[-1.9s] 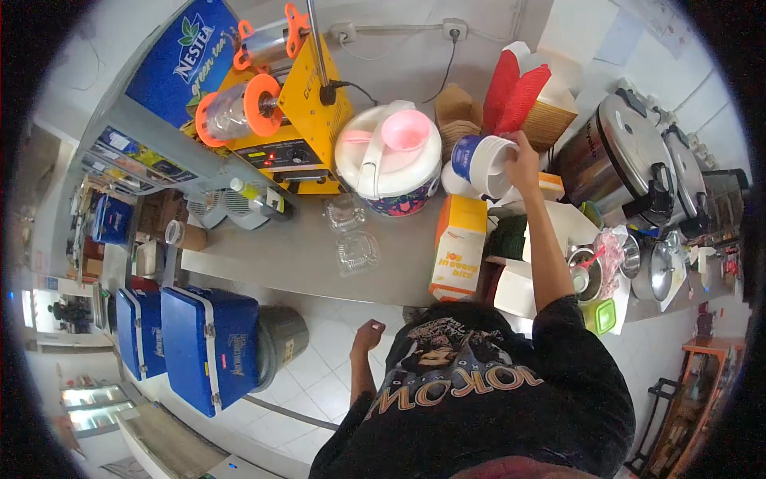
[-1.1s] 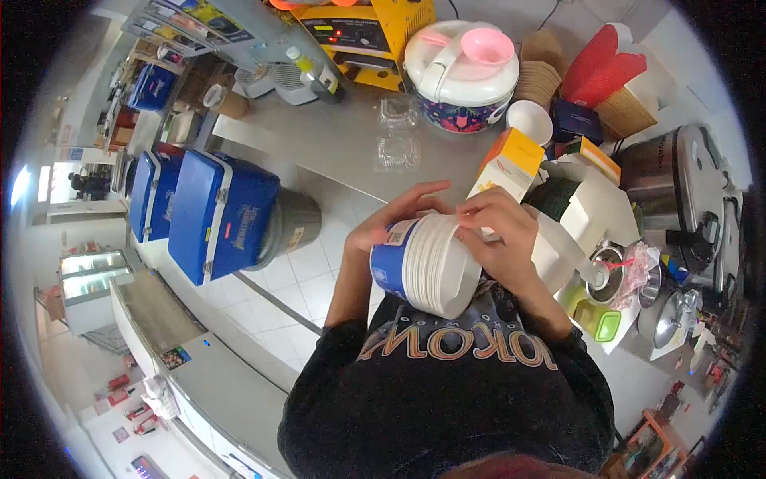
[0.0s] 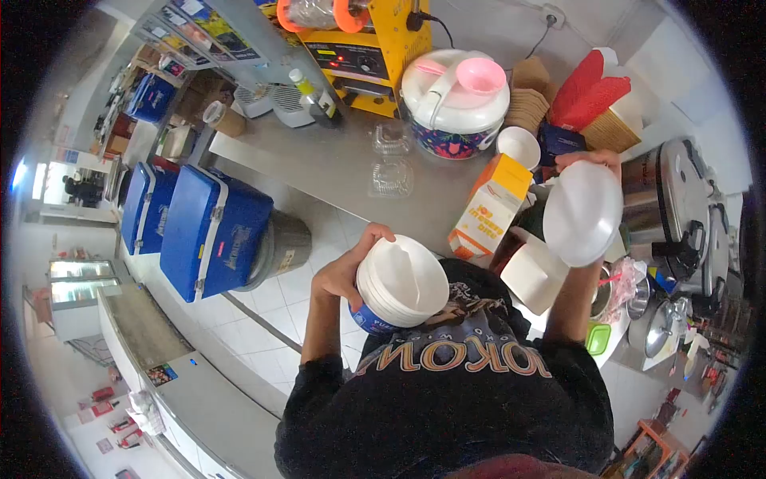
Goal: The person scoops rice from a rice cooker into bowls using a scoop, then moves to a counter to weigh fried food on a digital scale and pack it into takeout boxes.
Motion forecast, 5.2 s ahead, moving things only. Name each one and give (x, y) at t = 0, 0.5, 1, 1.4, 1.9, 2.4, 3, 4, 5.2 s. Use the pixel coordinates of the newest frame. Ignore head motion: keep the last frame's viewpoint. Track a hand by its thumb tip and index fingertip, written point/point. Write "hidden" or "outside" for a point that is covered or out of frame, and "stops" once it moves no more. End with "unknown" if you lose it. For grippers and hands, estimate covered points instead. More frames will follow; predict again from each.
stack of blue paper bowls with white inserts: (397, 285) (381, 305) (385, 318) (366, 326) (370, 274) (568, 121) (539, 150) (523, 136) (523, 136)
single blue and white paper bowl: (517, 148) (517, 148) (517, 148) (532, 155) (564, 132) (648, 219) (611, 281) (420, 200) (431, 189)
white divided plastic insert tray: (582, 213) (567, 155) (548, 170) (560, 163) (592, 168) (635, 270) (594, 322) (454, 252) (348, 178)
left hand: (354, 314)/(391, 233) (345, 333)/(368, 252) (358, 344)/(368, 269) (352, 348)/(365, 270) (344, 307)/(334, 242) (556, 158)/(550, 113) (525, 161)/(527, 140) (409, 207)/(399, 202) (338, 179)/(320, 170)
right hand: (574, 175)/(584, 158) (554, 135)/(557, 141) (534, 155)/(543, 154) (549, 143)/(550, 135) (582, 132)/(584, 120) (659, 221)/(666, 203) (624, 279)/(629, 269) (466, 193)/(460, 214) (478, 98)/(496, 87)

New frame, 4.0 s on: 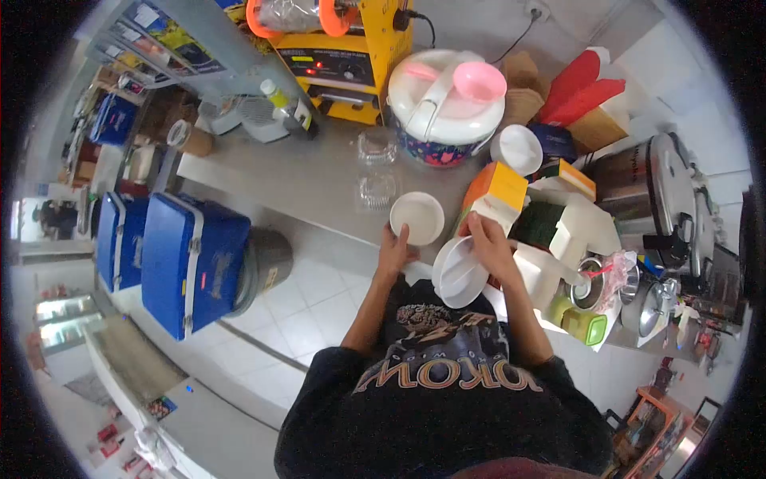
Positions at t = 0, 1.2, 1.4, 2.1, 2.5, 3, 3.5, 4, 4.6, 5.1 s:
single blue and white paper bowl: (416, 218) (429, 203) stops
white divided plastic insert tray: (460, 272) (334, 196) stops
pink plastic scoop: (473, 81) (477, 84) (486, 98) (541, 196) (557, 235) (534, 187) (475, 115) (439, 79) (418, 98) (419, 78)
white rice cooker lid: (446, 97) (446, 97) (446, 97) (449, 97) (442, 101) (493, 63) (497, 24) (490, 13) stops
left hand: (405, 225)/(392, 218) (322, 199)/(302, 190) (320, 193)/(298, 181) (424, 108)/(443, 104) (412, 113)/(434, 102) (460, 51)/(488, 36) outside (420, 159)/(400, 138) (435, 167)/(397, 137) (433, 164)/(397, 134)
right hand: (472, 214)/(465, 235) (473, 104)/(491, 91) (481, 119)/(503, 102) (555, 210)/(535, 195) (560, 245)/(548, 230) (552, 220)/(535, 200) (496, 138)/(504, 123) (451, 85)/(463, 79) (431, 93)/(444, 98) (435, 78)/(442, 81)

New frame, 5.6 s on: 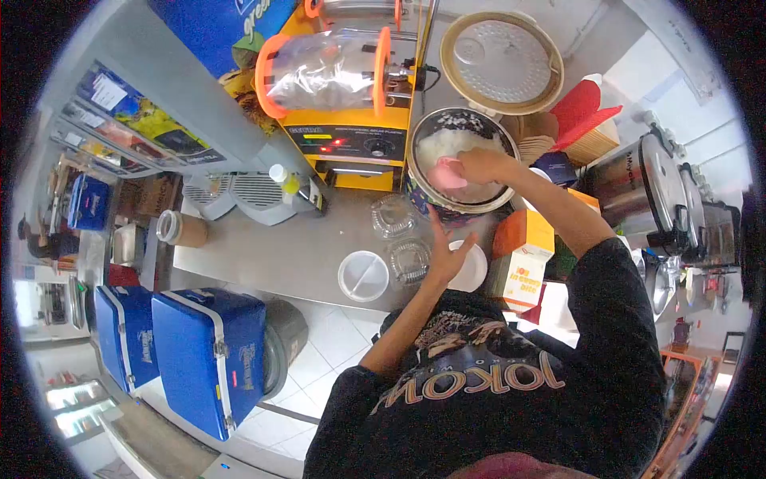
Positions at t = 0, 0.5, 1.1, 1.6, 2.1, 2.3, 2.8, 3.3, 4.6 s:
pink plastic scoop: (449, 174) (447, 136) (464, 161) (467, 134) (456, 151) (457, 168) (480, 127) (486, 142) (442, 134)
left hand: (475, 235)/(428, 204) (491, 219)/(429, 201) (494, 201)/(428, 193) (486, 204)/(424, 192) (488, 204)/(424, 192) (491, 207)/(428, 198) (485, 213)/(429, 198) (477, 213)/(425, 193) (477, 206)/(425, 186)
right hand: (452, 166)/(462, 165) (457, 138)/(457, 130) (468, 165)/(476, 162) (475, 143)/(471, 128) (462, 152)/(483, 153) (456, 161)/(487, 168) (489, 118)/(493, 114) (492, 133)/(499, 129) (448, 133)/(460, 128)

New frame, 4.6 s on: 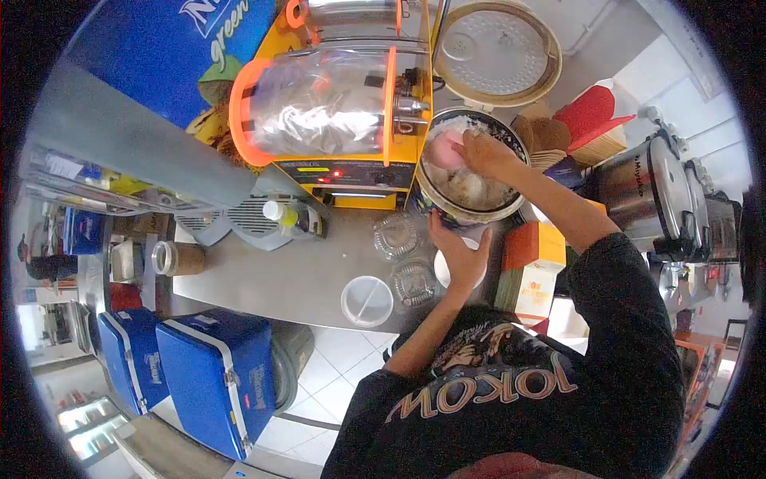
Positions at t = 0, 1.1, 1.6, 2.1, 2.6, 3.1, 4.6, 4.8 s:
pink plastic scoop: (448, 148) (456, 141) (475, 184) (486, 146) (476, 149) (462, 187) (479, 186) (497, 171)
right hand: (454, 148)/(466, 141) (466, 141)/(460, 126) (471, 172)/(503, 176) (493, 153)/(513, 156) (474, 161)/(480, 156) (453, 178)/(465, 170) (495, 175)/(520, 176) (516, 171)/(536, 180)

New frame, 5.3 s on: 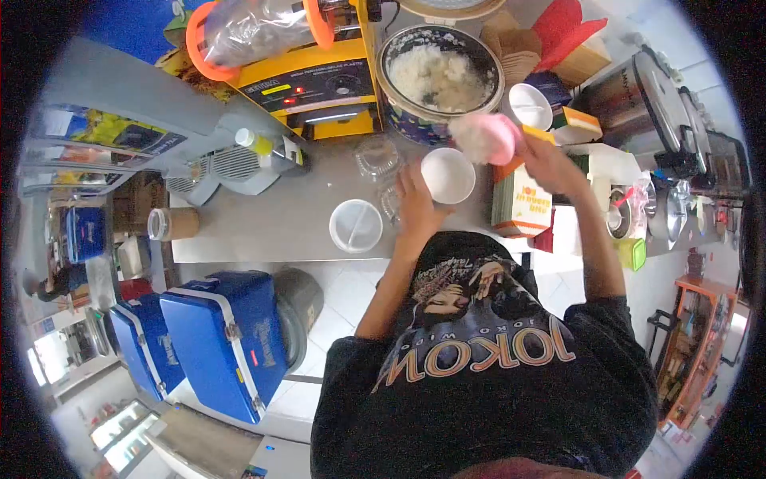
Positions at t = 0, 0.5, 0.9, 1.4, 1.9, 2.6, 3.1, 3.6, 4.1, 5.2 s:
pink plastic scoop: (493, 139) (470, 162) (444, 182) (473, 109) (414, 58) (432, 94) (456, 78) (471, 158) (454, 171) (452, 175)
left hand: (453, 209)/(417, 160) (433, 204)/(413, 171) (425, 204)/(412, 175) (435, 192)/(408, 162) (460, 138)/(402, 114) (453, 134)/(398, 117) (428, 155)/(390, 131) (418, 197)/(409, 179) (430, 201)/(420, 187) (432, 193)/(422, 181)
right hand: (516, 143)/(515, 144) (494, 171)/(502, 166) (467, 180)/(470, 168) (505, 114)/(507, 105) (440, 68)/(444, 63) (441, 89)/(467, 84) (480, 72)/(498, 86) (494, 168)/(502, 163) (467, 169)/(480, 165) (465, 168)/(478, 168)

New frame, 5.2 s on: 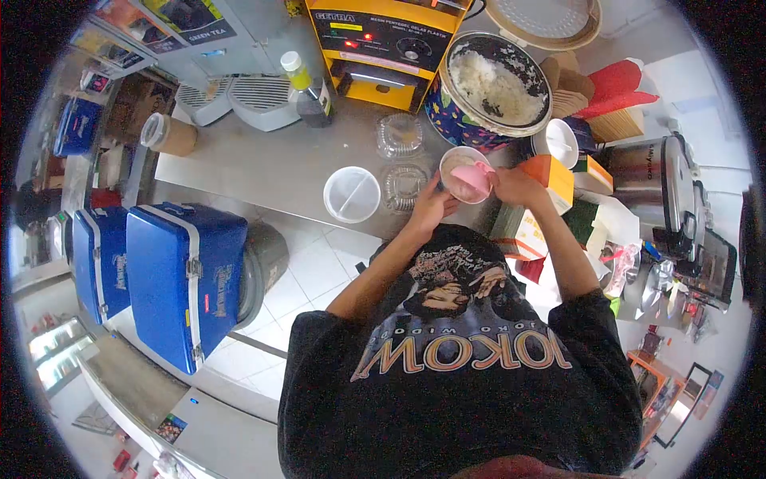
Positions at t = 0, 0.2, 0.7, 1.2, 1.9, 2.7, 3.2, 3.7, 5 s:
pink plastic scoop: (472, 177) (470, 185) (479, 176) (470, 186) (517, 172) (501, 183) (482, 171) (532, 105) outside
white rice cooker lid: (543, 18) (543, 18) (543, 18) (543, 18) (543, 18) (543, 18) (543, 18) (543, 18) outside
left hand: (449, 188)/(440, 173) (447, 184)/(443, 174) (444, 188)/(441, 177) (440, 181)/(445, 177) (444, 186)/(444, 180) (453, 188)/(447, 180) (446, 184)/(441, 175) (445, 186)/(440, 179) (396, 184)/(375, 171)
right hand: (488, 175)/(497, 180) (485, 177)/(493, 193) (500, 174)/(501, 193) (488, 181)/(492, 185) (539, 179)/(536, 202) (527, 183)/(529, 177) (504, 177)/(507, 170) (558, 130)/(553, 123) (597, 6)/outside

